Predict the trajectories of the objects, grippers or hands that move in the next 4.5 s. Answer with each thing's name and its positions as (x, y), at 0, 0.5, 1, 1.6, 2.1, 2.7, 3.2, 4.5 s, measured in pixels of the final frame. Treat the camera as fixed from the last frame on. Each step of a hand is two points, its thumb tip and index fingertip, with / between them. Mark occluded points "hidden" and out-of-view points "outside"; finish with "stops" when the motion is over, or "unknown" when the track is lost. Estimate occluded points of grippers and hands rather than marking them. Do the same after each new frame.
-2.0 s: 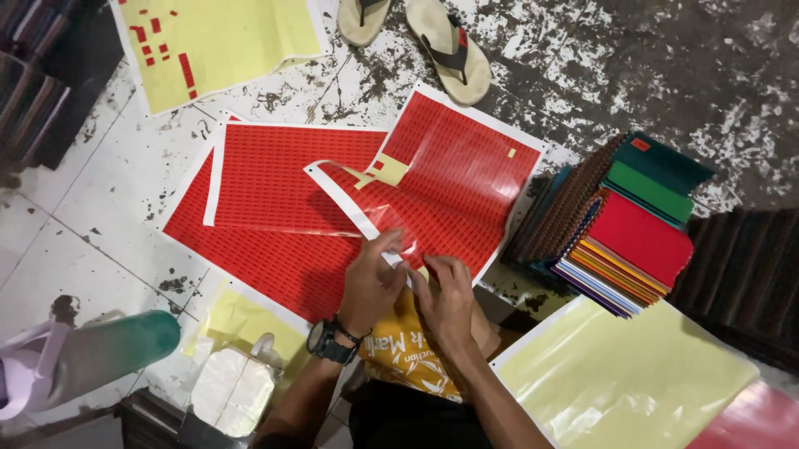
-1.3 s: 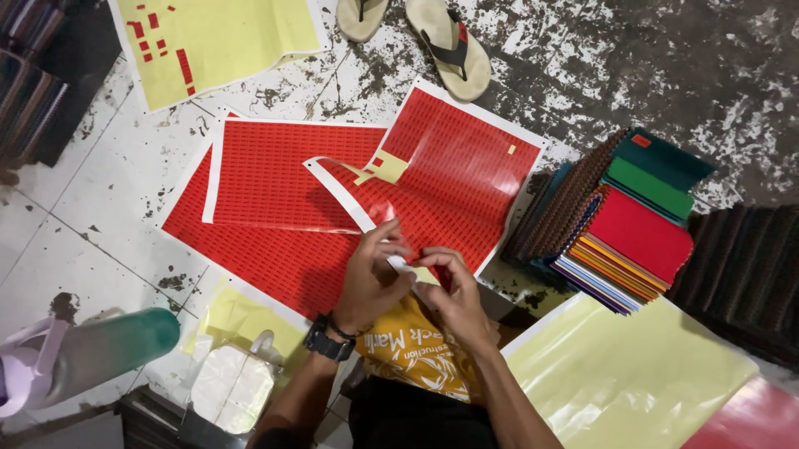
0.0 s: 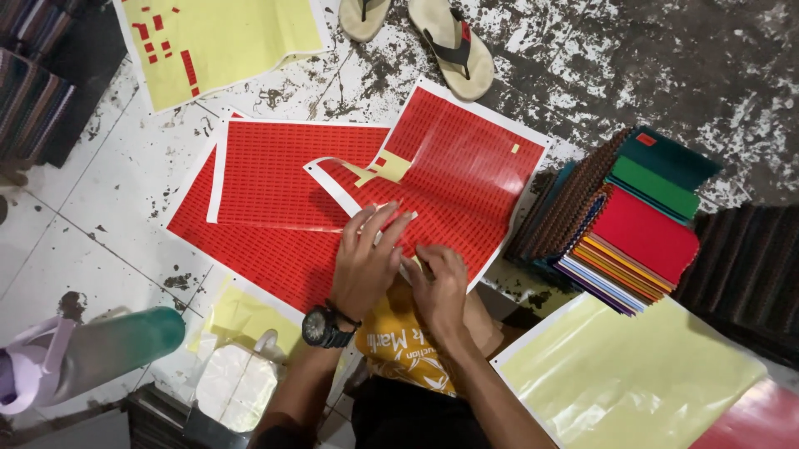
multicolored fabric swatch bundle: (639, 229) (639, 229) (639, 229) (639, 229) (639, 229) (639, 229) (639, 229) (612, 231)
small red sticker: hidden hidden hidden hidden hidden hidden (479, 225) (592, 166)
small red sticker: hidden hidden hidden hidden hidden hidden (470, 241) (576, 172)
left hand: (400, 239)/(410, 211) (387, 235)/(364, 211) (396, 231)/(382, 201) (397, 245)/(385, 196) (401, 233)/(382, 193) (389, 202)/(395, 185) (500, 162)/(518, 158) (637, 123)/(641, 112)
right hand: (403, 261)/(415, 251) (405, 279)/(412, 274) (401, 258)/(410, 243) (399, 255)/(412, 246) (404, 257)/(414, 255) (404, 275)/(425, 240) (516, 236)/(529, 210) (652, 161)/(663, 155)

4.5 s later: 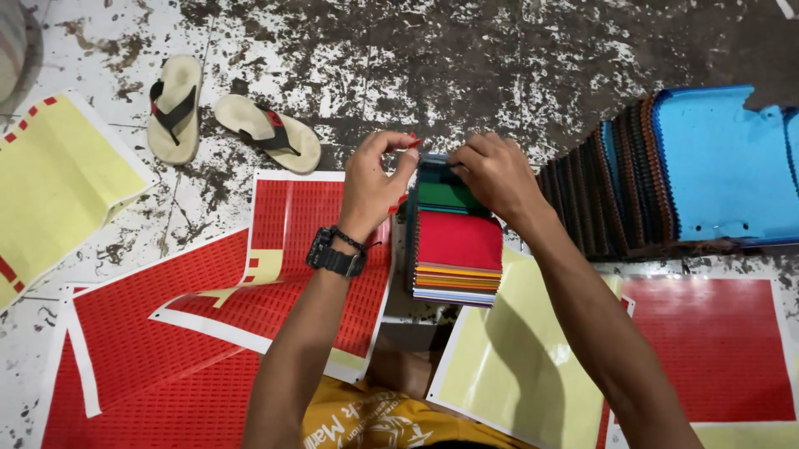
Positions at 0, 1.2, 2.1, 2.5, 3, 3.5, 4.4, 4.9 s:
small red sticker: hidden hidden hidden hidden hidden (412, 156) (431, 165) (433, 167)
left hand: (413, 155)/(413, 144) (411, 165)/(406, 147) (419, 158)/(413, 137) (415, 160)/(410, 138) (411, 163)/(408, 146) (408, 165)/(406, 149) (419, 158)/(428, 162) (426, 158)/(428, 166)
right hand: (454, 168)/(456, 162) (452, 177)/(458, 185) (451, 194)/(455, 188) (454, 174)/(457, 167) (457, 164)/(467, 178) (448, 168)/(455, 167) (445, 174)/(441, 173) (444, 173)/(440, 171)

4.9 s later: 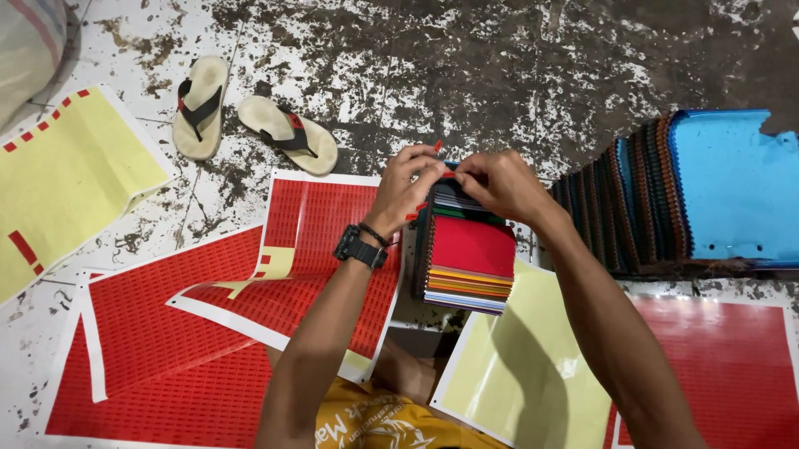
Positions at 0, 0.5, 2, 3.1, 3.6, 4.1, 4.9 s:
small red sticker: (438, 145) hidden (449, 172) hidden hidden hidden hidden
left hand: (442, 165)/(444, 173) (410, 180)/(429, 169) (419, 181)/(438, 146) (425, 175)/(441, 171) (419, 168)/(439, 136) (412, 170)/(432, 164) (426, 175)/(437, 173)
right hand: (459, 181)/(455, 179) (458, 183)/(453, 178) (458, 179)/(455, 177) (469, 177)/(467, 166) (458, 183)/(451, 176) (458, 179)/(452, 177) (466, 177)/(467, 162)

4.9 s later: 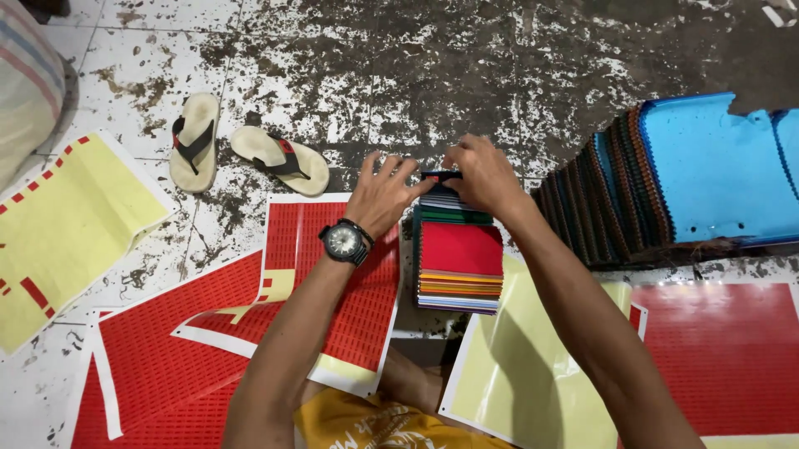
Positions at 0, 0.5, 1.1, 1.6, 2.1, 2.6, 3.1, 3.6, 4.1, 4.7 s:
small red sticker: hidden (412, 182) (430, 181) (430, 180) (435, 180) hidden hidden hidden hidden hidden
small red sticker: hidden (389, 192) (411, 202) (406, 201) (401, 200) (395, 200) (429, 190) (432, 179) (435, 182) hidden
small red sticker: hidden (381, 203) (403, 212) (398, 211) (393, 210) (388, 210) (419, 200) hidden hidden hidden
left hand: (412, 186)/(422, 183) (397, 162)/(402, 142) (413, 164)/(423, 146) (399, 189)/(414, 182) (410, 188)/(427, 184) (407, 166)/(411, 155) (434, 146)/(437, 146) (404, 163)/(406, 155) (414, 186)/(427, 185) (406, 183)/(425, 174)
right hand: (451, 184)/(450, 169) (442, 201)/(440, 195) (442, 190)/(440, 189) (441, 186)/(438, 183) (448, 184)/(450, 167) (457, 192)/(455, 193) (439, 199)/(433, 195) (442, 186)/(437, 183) (443, 187)/(440, 185) (453, 182)/(456, 179)

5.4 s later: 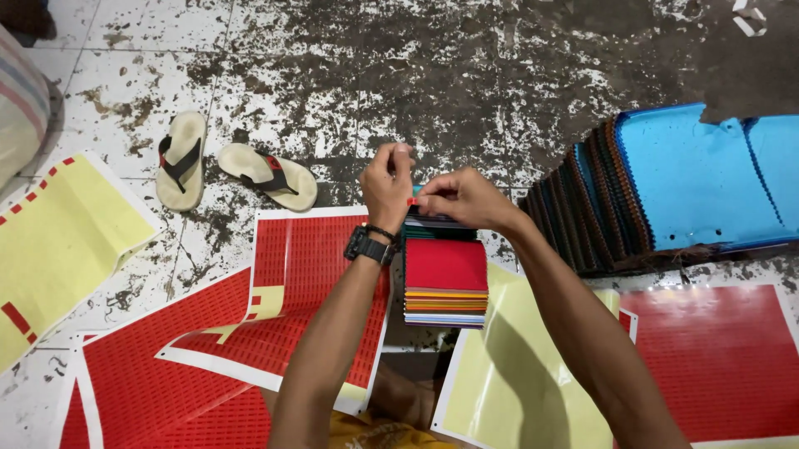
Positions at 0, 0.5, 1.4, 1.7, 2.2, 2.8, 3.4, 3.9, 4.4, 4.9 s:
left hand: (402, 146)/(412, 151) (400, 148)/(404, 153) (395, 204)/(403, 200) (400, 198)/(409, 196) (409, 203)/(417, 197) (396, 196)/(408, 191) (415, 191)/(430, 191) (418, 197)/(427, 181) (418, 222)/(425, 181) (428, 192)/(424, 183)
right hand: (420, 207)/(414, 206) (419, 211)/(416, 208) (426, 202)/(423, 199) (426, 204)/(422, 202) (447, 198)/(445, 188) (441, 189)/(451, 197) (451, 213)/(450, 207) (462, 240)/(426, 185) (447, 193)/(436, 178) (478, 340)/(476, 335)

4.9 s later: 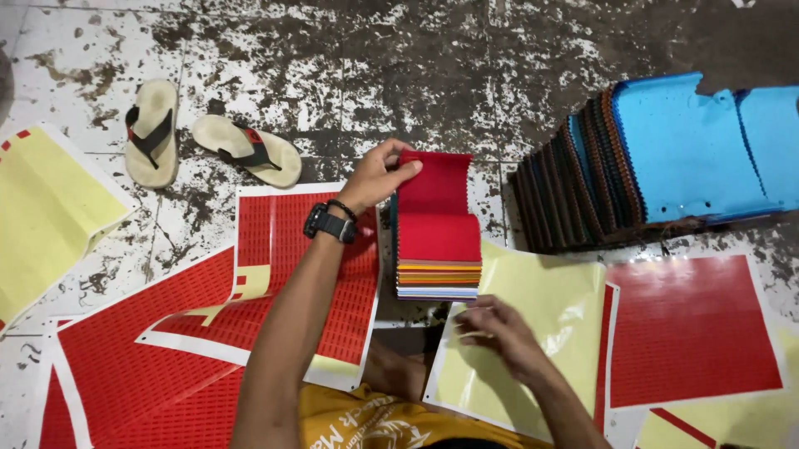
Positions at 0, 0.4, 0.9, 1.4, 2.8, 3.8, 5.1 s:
multicolored fabric swatch bundle: (437, 228) (436, 231) (437, 223) (438, 220) (451, 228) (412, 39) (388, 98)
left hand: (420, 165)/(415, 156) (417, 166)/(411, 158) (415, 167)/(413, 153) (404, 152)/(407, 146) (432, 258)/(398, 182) (397, 85)/(381, 74) (382, 135)/(361, 104)
right hand: (470, 314)/(468, 309) (464, 299)/(461, 296) (473, 257)/(480, 254) (465, 191)/(465, 173) (479, 178)/(475, 177) outside (404, 65)/(413, 73)

